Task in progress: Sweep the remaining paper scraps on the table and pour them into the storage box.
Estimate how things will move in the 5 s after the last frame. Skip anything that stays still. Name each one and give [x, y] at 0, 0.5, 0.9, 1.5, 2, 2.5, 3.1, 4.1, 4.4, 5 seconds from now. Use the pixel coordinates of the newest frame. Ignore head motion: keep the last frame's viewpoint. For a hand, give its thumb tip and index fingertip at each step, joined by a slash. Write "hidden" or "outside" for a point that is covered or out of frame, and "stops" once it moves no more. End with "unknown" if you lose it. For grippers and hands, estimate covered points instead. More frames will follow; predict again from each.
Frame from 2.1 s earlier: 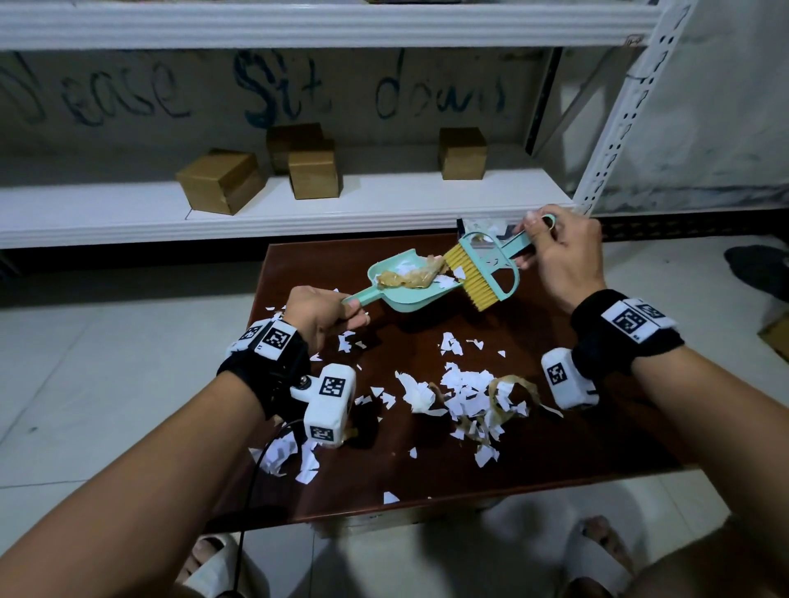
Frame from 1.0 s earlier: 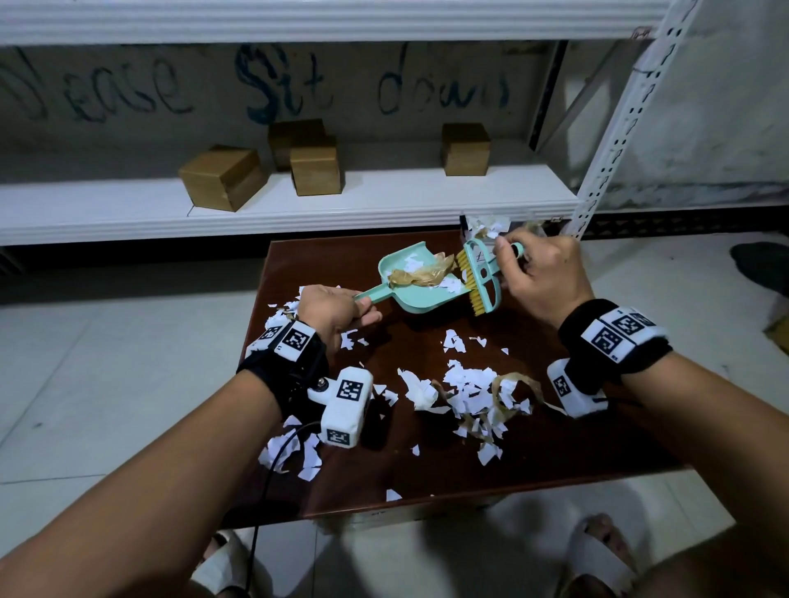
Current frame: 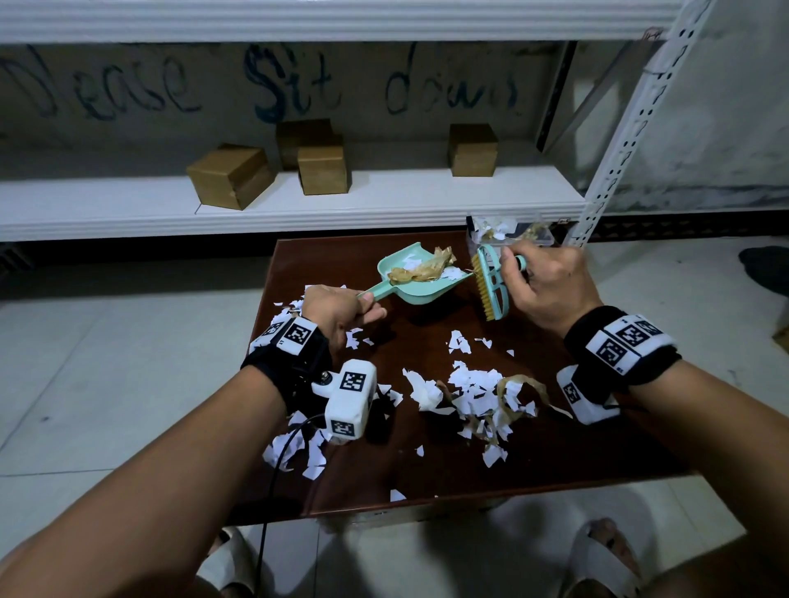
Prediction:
mint green dustpan: [418, 275] [419, 276] [421, 271] [422, 277] [442, 261] [506, 222] [527, 225] [535, 190] [525, 188] [480, 218]
mint hand brush with yellow bristles: [491, 281] [488, 286] [497, 283] [513, 264] [558, 259] [584, 248] [592, 238] [597, 223] [597, 224] [567, 231]
crumpled brown tape: [423, 269] [426, 270] [426, 262] [426, 271] [449, 254] [518, 214] [547, 217] [557, 209] stops
left hand: [368, 299]/[373, 303] [371, 300]/[375, 304] [372, 297]/[375, 300] [371, 300]/[373, 303] [393, 285]/[397, 284] [454, 240]/[461, 241] [503, 220]/[489, 220] [499, 174]/[491, 181] [477, 177]/[473, 181] [422, 215]/[424, 218]
right hand: [509, 249]/[506, 248] [503, 255]/[503, 261] [511, 253]/[513, 261] [538, 224]/[536, 235] [596, 200]/[590, 222] [633, 181]/[614, 209] [650, 172]/[623, 204] [658, 164]/[629, 192] [658, 164]/[630, 191] [597, 196]/[592, 211]

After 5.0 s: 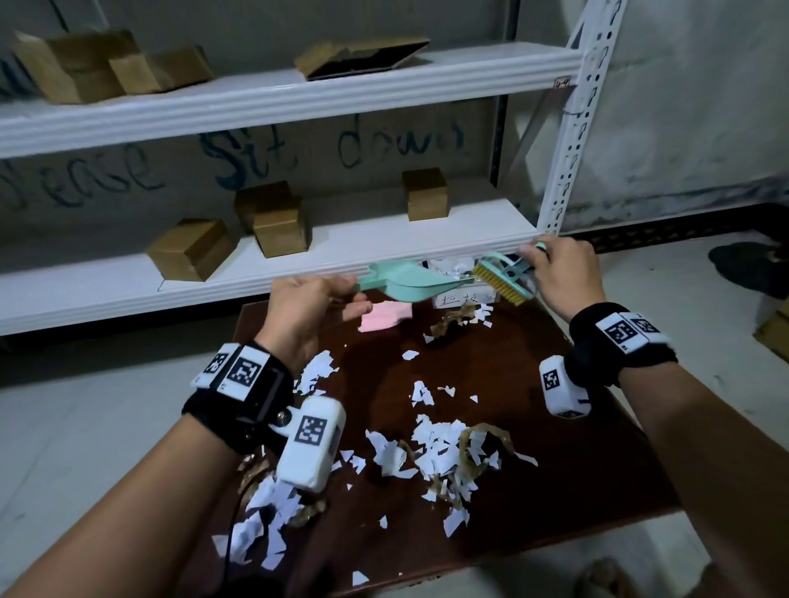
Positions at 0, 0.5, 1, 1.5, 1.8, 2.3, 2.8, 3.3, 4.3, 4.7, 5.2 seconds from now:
mint green dustpan: [409, 281] [376, 293] [353, 320] [367, 354] [377, 347] [366, 345] [363, 348] [349, 387] [401, 388] [414, 350] [448, 268]
mint hand brush with yellow bristles: [505, 276] [457, 294] [453, 322] [469, 313] [467, 304] [467, 317] [491, 320] [472, 353] [426, 340] [475, 290] [522, 246]
crumpled brown tape: [452, 319] [452, 319] [447, 342] [444, 370] [444, 370] [444, 370] [444, 370] [444, 370] [400, 385] [409, 348] [442, 259]
left hand: [352, 286]/[355, 288] [321, 311]/[325, 310] [298, 338]/[303, 336] [310, 360]/[315, 358] [321, 352]/[326, 351] [311, 352]/[318, 350] [306, 352]/[313, 351] [307, 382]/[306, 380] [350, 405]/[355, 391] [359, 377]/[363, 367] [408, 278]/[407, 279]
right hand: [526, 242]/[526, 255] [476, 291]/[471, 285] [465, 324]/[464, 315] [486, 312]/[484, 307] [483, 310]/[479, 299] [485, 317]/[481, 311] [493, 302]/[501, 307] [455, 315]/[477, 335] [432, 290]/[443, 324] [507, 242]/[499, 274] [580, 198]/[556, 227]

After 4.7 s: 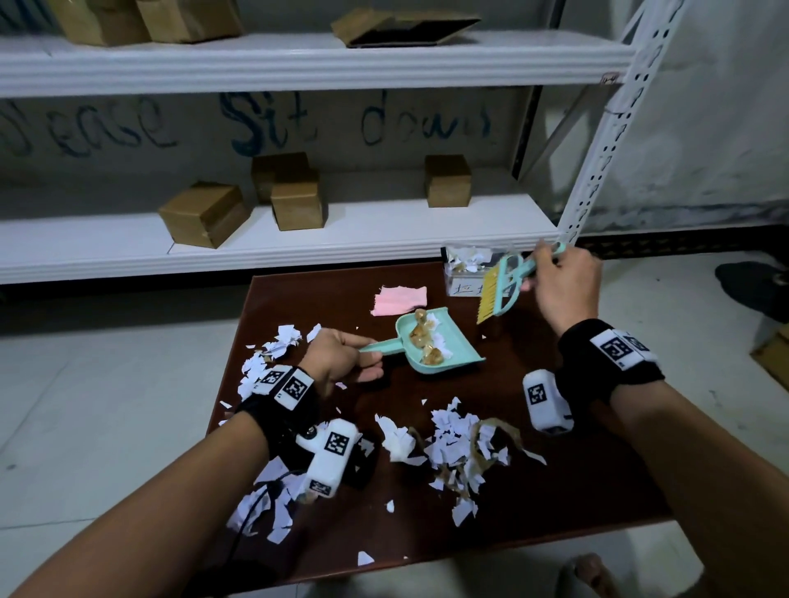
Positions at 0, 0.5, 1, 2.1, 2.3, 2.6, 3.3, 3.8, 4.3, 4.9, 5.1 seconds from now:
mint green dustpan: [432, 340] [473, 260] [500, 254] [500, 235] [498, 237] [501, 236] [509, 210] [505, 195] [432, 248] [370, 274] [367, 265]
mint hand brush with yellow bristles: [502, 286] [554, 245] [574, 239] [568, 237] [566, 238] [564, 237] [563, 235] [557, 234] [513, 279] [476, 318] [467, 317]
crumpled brown tape: [425, 338] [464, 252] hidden hidden hidden hidden [465, 266] stops
left hand: [374, 362]/[379, 353] [432, 267]/[431, 268] [475, 255]/[468, 258] [464, 225]/[464, 233] [463, 227]/[466, 237] [465, 226]/[470, 238] [468, 208]/[473, 220] [454, 203]/[459, 205] [379, 268]/[382, 270] [320, 307]/[325, 303] [314, 305]/[319, 300]
right hand: [541, 240]/[528, 272] [623, 202]/[591, 229] [641, 198]/[609, 224] [632, 198]/[600, 225] [630, 199]/[598, 225] [628, 197]/[597, 225] [624, 194]/[593, 222] [621, 191]/[588, 220] [541, 235]/[540, 262] [490, 312]/[486, 310] [484, 316]/[477, 309]

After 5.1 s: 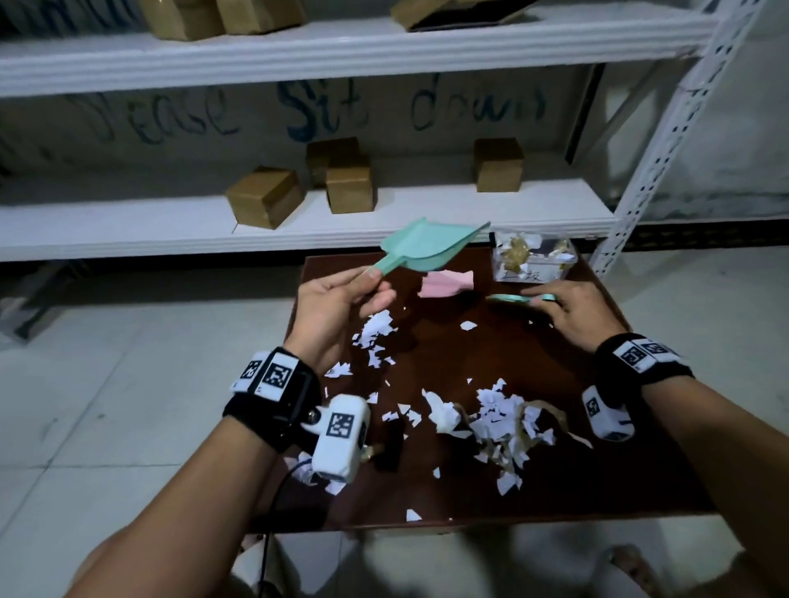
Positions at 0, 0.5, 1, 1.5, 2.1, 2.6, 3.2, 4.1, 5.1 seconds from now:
mint green dustpan: [427, 244] [416, 233] [404, 224] [410, 220] [406, 216] [402, 216] [413, 212] stops
mint hand brush with yellow bristles: [517, 300] [505, 273] [520, 251] [534, 225] [557, 214] [586, 203] [558, 220] [556, 217] [517, 216]
left hand: [376, 280]/[380, 275] [366, 265]/[369, 261] [354, 256]/[358, 253] [362, 250]/[366, 249] [360, 246]/[363, 246] [357, 246]/[361, 244] [367, 244]/[370, 242] stops
right hand: [535, 300]/[527, 292] [519, 286]/[513, 274] [548, 265]/[532, 247] [560, 230]/[556, 218] [579, 215]/[575, 209] [611, 207]/[610, 198] [587, 218]/[580, 215] [590, 209]/[579, 206] [562, 201]/[550, 204]

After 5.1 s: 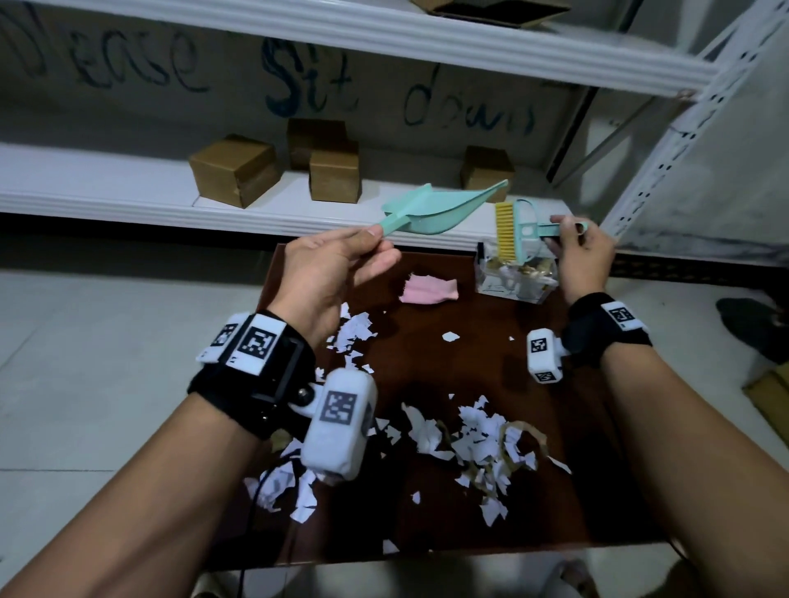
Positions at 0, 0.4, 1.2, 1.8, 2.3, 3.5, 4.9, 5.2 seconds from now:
mint green dustpan: [435, 208] [428, 232] [456, 294] [404, 347] [392, 378] [408, 378] [423, 384] [433, 375]
mint hand brush with yellow bristles: [519, 231] [513, 337] [500, 471] [550, 363] [548, 385] [443, 358] [462, 363] [476, 342]
pile of white paper scraps: [483, 439] [483, 439] [467, 426] [482, 399] [482, 399] [429, 387] [435, 380] [446, 373]
curled brown tape strip: [524, 430] [524, 430] [524, 430] [524, 430] [524, 430] [472, 413] [471, 400] [483, 379]
left hand: [379, 238]/[382, 238] [367, 253]/[370, 252] [394, 300]/[397, 299] [351, 329]/[352, 328] [347, 362]/[345, 359] [358, 360]/[357, 352] [363, 376]/[366, 372] [368, 376]/[379, 383]
right hand: [567, 222]/[553, 222] [570, 276]/[557, 289] [479, 415]/[489, 426] [567, 304]/[566, 324] [540, 330]/[552, 351] [462, 309]/[466, 340] [463, 317]/[475, 347] [498, 292]/[494, 322]

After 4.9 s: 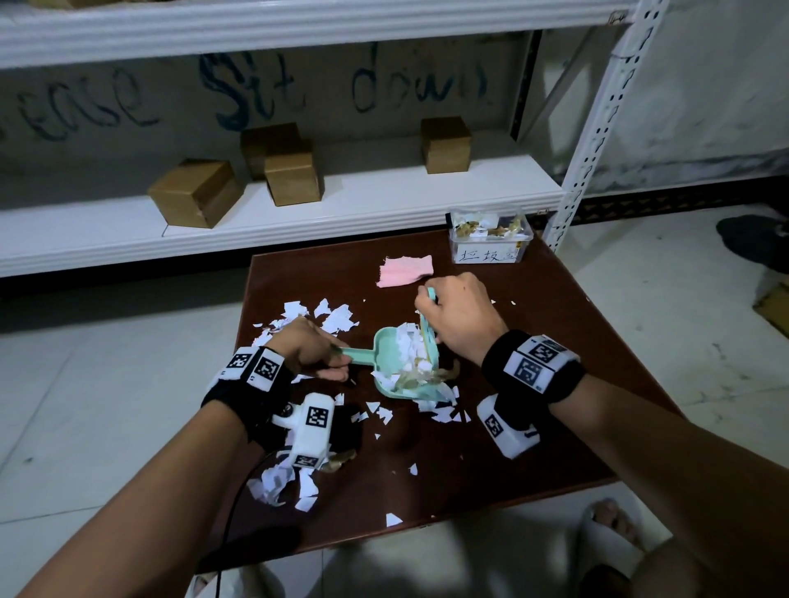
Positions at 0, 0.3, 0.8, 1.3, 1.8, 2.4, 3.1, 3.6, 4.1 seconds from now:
mint green dustpan: [403, 361] [411, 351] [421, 333] [401, 340] [421, 336] [425, 334] [455, 248] [492, 221] [501, 217]
mint hand brush with yellow bristles: [429, 333] [438, 310] [494, 242] [512, 301] [450, 310] [468, 269] [550, 224] [567, 215] [584, 186]
pile of white paper scraps: [413, 355] [421, 346] [434, 316] [429, 323] [427, 332] [429, 329] [460, 241] [497, 213] [516, 207]
curled brown tape strip: [446, 367] [454, 345] [489, 315] [489, 315] [457, 340] [458, 336] [489, 237] hidden hidden
left hand: [342, 365]/[346, 361] [348, 364]/[359, 368] [353, 351]/[363, 354] [347, 346]/[351, 352] [368, 352]/[368, 351] [372, 353]/[379, 351] [404, 272]/[415, 271] [452, 225]/[458, 231] [470, 216]/[471, 220]
right hand: [422, 288]/[440, 315] [450, 258]/[453, 287] [553, 197]/[529, 215] [500, 266]/[516, 288] [444, 271]/[473, 295] [490, 221]/[490, 256] [602, 169]/[578, 210] [623, 160]/[596, 199] [631, 152]/[603, 182]

